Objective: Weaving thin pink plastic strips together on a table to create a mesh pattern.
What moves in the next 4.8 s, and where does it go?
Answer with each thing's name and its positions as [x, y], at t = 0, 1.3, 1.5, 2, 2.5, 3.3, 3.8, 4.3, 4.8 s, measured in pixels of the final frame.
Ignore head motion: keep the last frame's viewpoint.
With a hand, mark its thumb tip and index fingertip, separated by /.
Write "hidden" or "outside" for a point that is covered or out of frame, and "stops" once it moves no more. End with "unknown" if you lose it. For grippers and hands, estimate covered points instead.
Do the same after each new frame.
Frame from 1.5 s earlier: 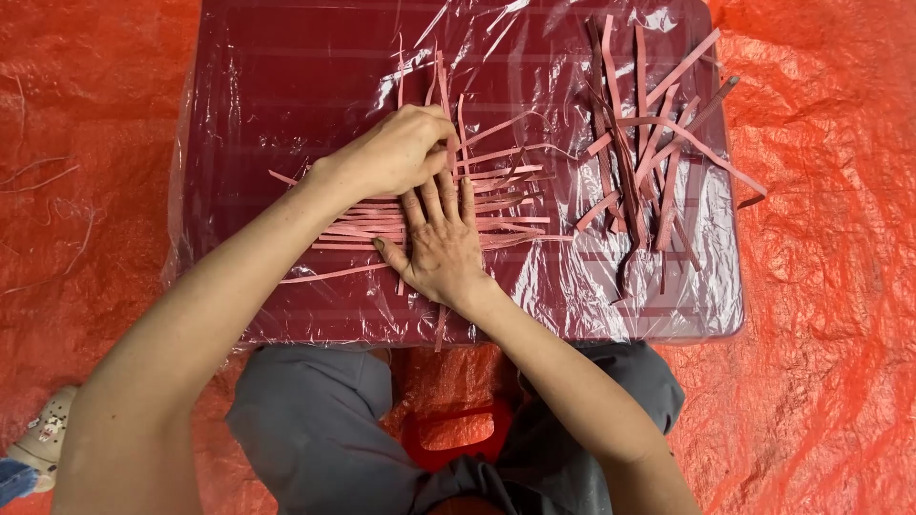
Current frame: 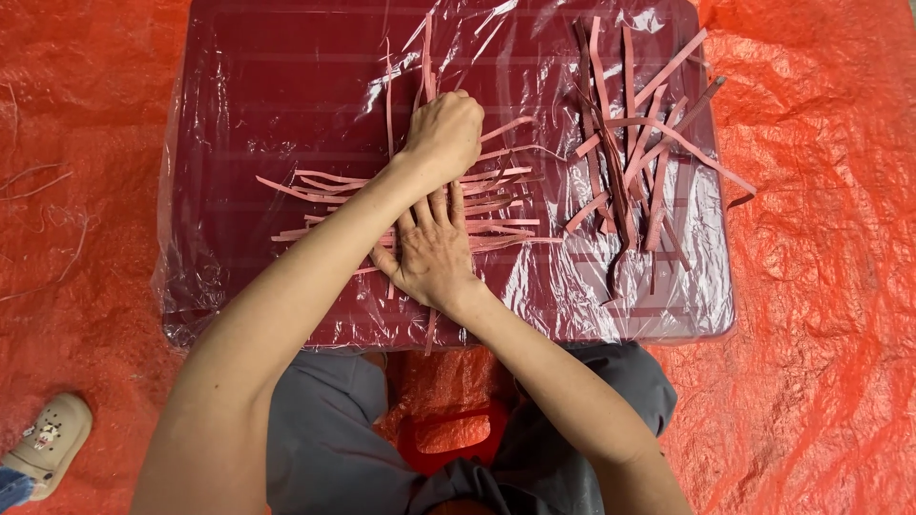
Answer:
thin pink strip with a frayed tip: [498, 130] hidden hidden [476, 65] [469, 77] [452, 79] [447, 87] [433, 80] [436, 85]
left hand: [454, 132]/[466, 151] [447, 120]/[443, 114] [447, 120]/[447, 116] [446, 122]/[450, 120] [451, 126]/[453, 124] [441, 120]/[446, 122] [440, 118]/[442, 113] [434, 110]/[422, 116] [434, 108]/[435, 113]

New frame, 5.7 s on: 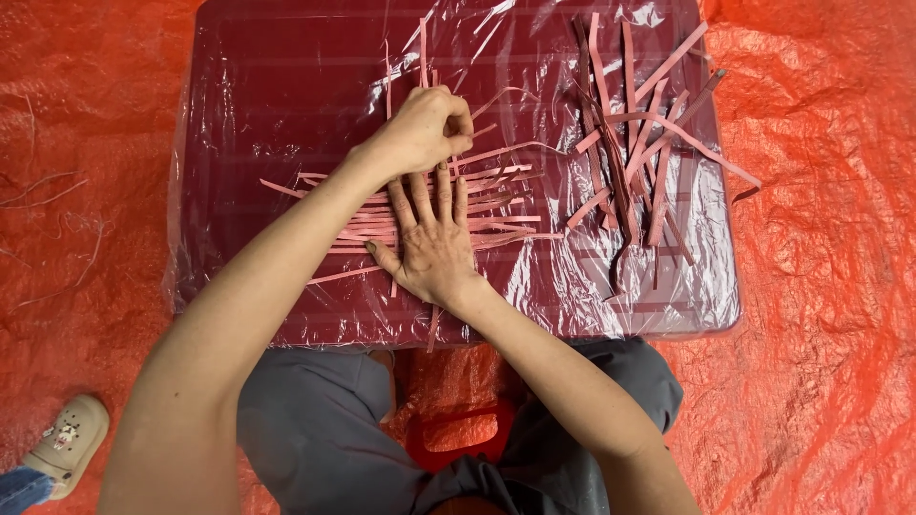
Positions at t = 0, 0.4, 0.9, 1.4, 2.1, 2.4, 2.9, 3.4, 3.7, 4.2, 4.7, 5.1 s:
thin pink strip with a frayed tip: [479, 110] [460, 129] [461, 138] [484, 132] [484, 132] [484, 132] [484, 132] [484, 132] [476, 133] [464, 134] [477, 132] [473, 136]
left hand: [470, 147]/[468, 144] [449, 144]/[450, 145] [427, 137]/[434, 135] [419, 96]/[417, 67] [437, 122]/[455, 132] [450, 110]/[454, 121] [465, 120]/[462, 128] [470, 113]/[448, 56] [460, 133]/[473, 100] [477, 104]/[471, 134] [461, 143]/[470, 121] [456, 142]/[463, 109]

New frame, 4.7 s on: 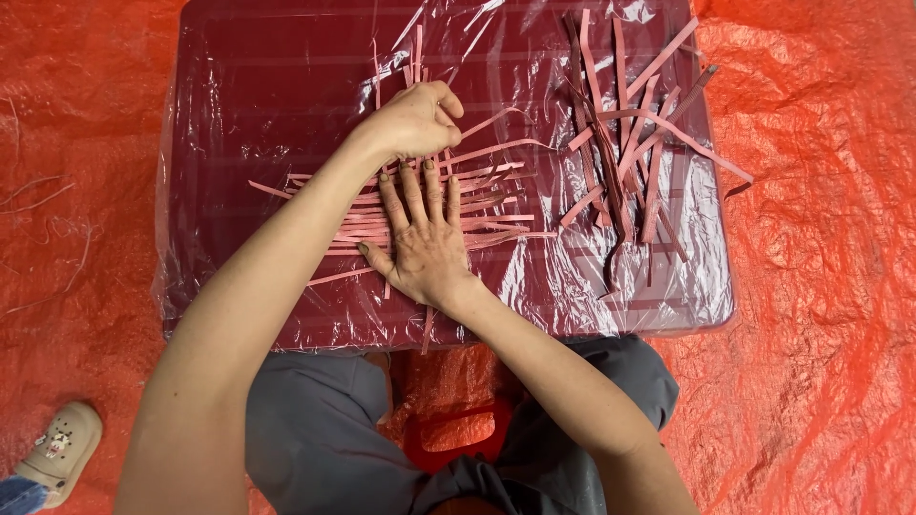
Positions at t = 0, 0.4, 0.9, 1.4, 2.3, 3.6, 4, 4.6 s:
thin pink strip with a frayed tip: [469, 132] [465, 136] [463, 147] [463, 150] [393, 166] stops
left hand: [454, 143]/[463, 120] [449, 142]/[455, 108] [431, 168]/[461, 65] [420, 176]/[462, 68] [397, 165]/[415, 110] [396, 218]/[383, 182] [395, 218]/[378, 177] [395, 220]/[391, 184]
right hand: [361, 245]/[382, 177] [361, 246]/[384, 177] [361, 245]/[384, 181] [359, 246]/[383, 179] [378, 243]/[396, 166] [470, 223]/[442, 170] stops

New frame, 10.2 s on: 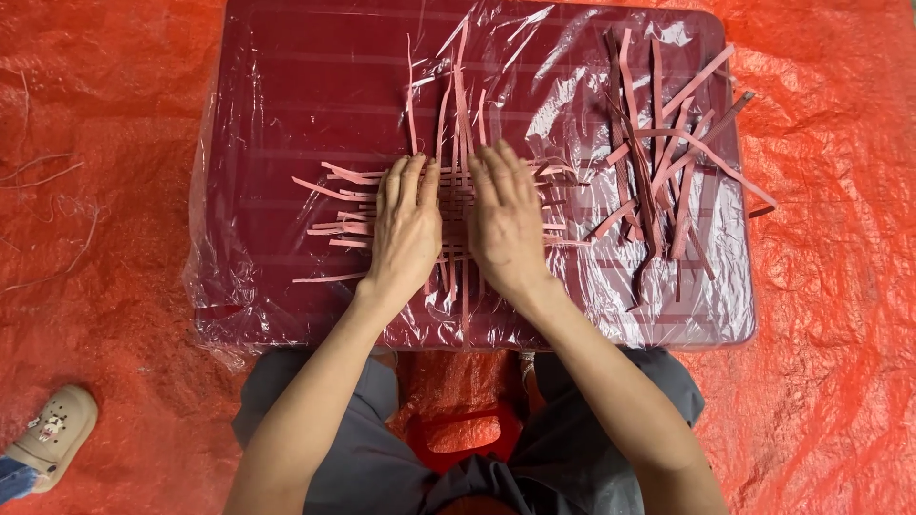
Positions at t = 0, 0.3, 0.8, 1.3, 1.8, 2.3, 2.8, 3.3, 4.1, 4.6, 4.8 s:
left hand: [430, 207]/[431, 167] [442, 205]/[436, 171] [445, 205]/[438, 175] [445, 205]/[438, 175] [446, 205]/[438, 174] [447, 205]/[439, 176] [446, 206]/[438, 175] [446, 206]/[438, 174] [444, 203]/[438, 174] [366, 158]/[375, 136] [259, 159]/[265, 142]
right hand: [486, 209]/[471, 161] [461, 224]/[462, 175] [453, 218]/[460, 176] [452, 217]/[461, 176] [452, 218]/[461, 174] [454, 218]/[464, 161] [454, 218]/[460, 163] [452, 218]/[458, 165] [455, 217]/[461, 163] [603, 134]/[603, 107] [700, 123]/[704, 123]

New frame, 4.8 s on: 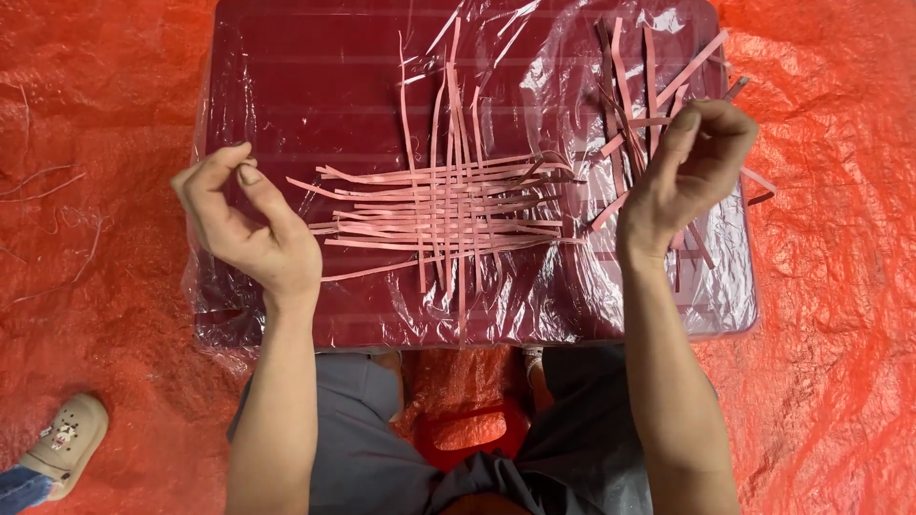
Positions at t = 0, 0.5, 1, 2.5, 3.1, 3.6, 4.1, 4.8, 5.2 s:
left hand: [239, 170]/[244, 153] [263, 176]/[273, 163] [280, 175]/[285, 164] [276, 185]/[282, 176] [272, 189]/[281, 179] [275, 204]/[286, 191] [388, 326]/[399, 316] [403, 305]/[406, 273] [404, 272]/[406, 255]
right hand: [687, 116]/[692, 116] [704, 119]/[708, 122] [656, 125]/[654, 126] [537, 178]/[546, 165] [516, 200]/[531, 157] [511, 191]/[528, 144] [527, 195]/[529, 163] [434, 262]/[429, 218] [432, 266]/[427, 216]

